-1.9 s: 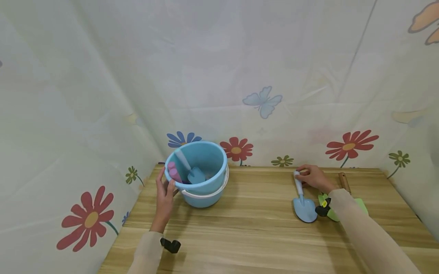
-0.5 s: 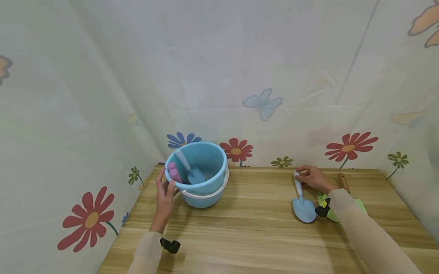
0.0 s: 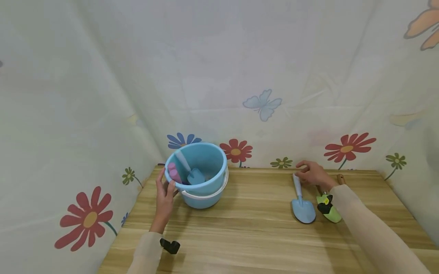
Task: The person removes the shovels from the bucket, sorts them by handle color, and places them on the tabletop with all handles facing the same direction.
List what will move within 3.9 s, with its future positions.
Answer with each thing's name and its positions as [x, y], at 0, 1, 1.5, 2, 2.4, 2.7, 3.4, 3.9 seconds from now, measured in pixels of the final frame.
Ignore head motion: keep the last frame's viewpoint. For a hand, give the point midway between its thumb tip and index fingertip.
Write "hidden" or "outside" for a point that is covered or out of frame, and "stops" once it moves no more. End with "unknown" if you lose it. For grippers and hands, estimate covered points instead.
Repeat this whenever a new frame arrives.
right hand: [289, 169] [280, 163] [275, 160] [269, 157] [263, 153] [255, 152] [233, 148] [222, 144]

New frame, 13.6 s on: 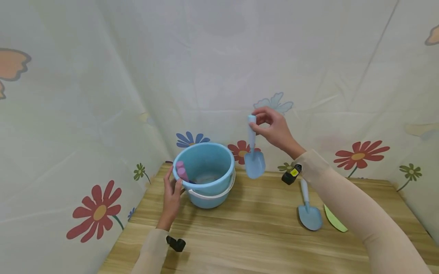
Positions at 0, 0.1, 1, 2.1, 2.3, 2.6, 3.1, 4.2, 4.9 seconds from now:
light blue plastic shovel: [253, 151] [255, 151] [274, 167] [290, 187] [290, 189] [290, 193] [288, 197] [288, 202] [288, 203]
right hand: [247, 121] [248, 122] [267, 138] [283, 158] [283, 159] [282, 163] [280, 167] [278, 173] [279, 176]

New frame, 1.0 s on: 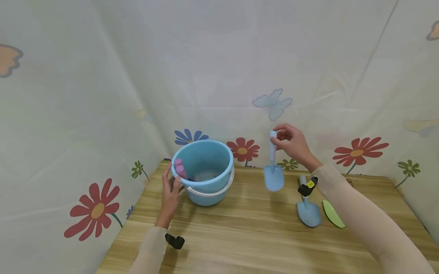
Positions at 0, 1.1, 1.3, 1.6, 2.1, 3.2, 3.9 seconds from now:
light blue plastic shovel: [273, 164] [289, 185] [289, 186] [289, 190] [287, 194] [287, 199] [287, 200]
right hand: [266, 135] [282, 155] [282, 156] [281, 161] [279, 165] [277, 171] [278, 173]

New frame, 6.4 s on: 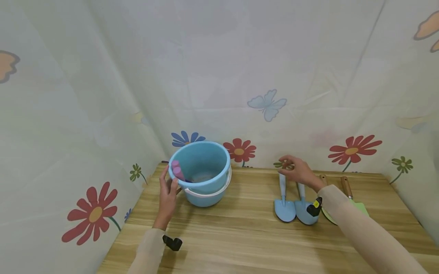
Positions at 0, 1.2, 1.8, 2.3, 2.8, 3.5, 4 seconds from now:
right hand: [273, 165] [260, 153] [251, 148] [239, 144] [228, 143] [209, 147] [195, 154]

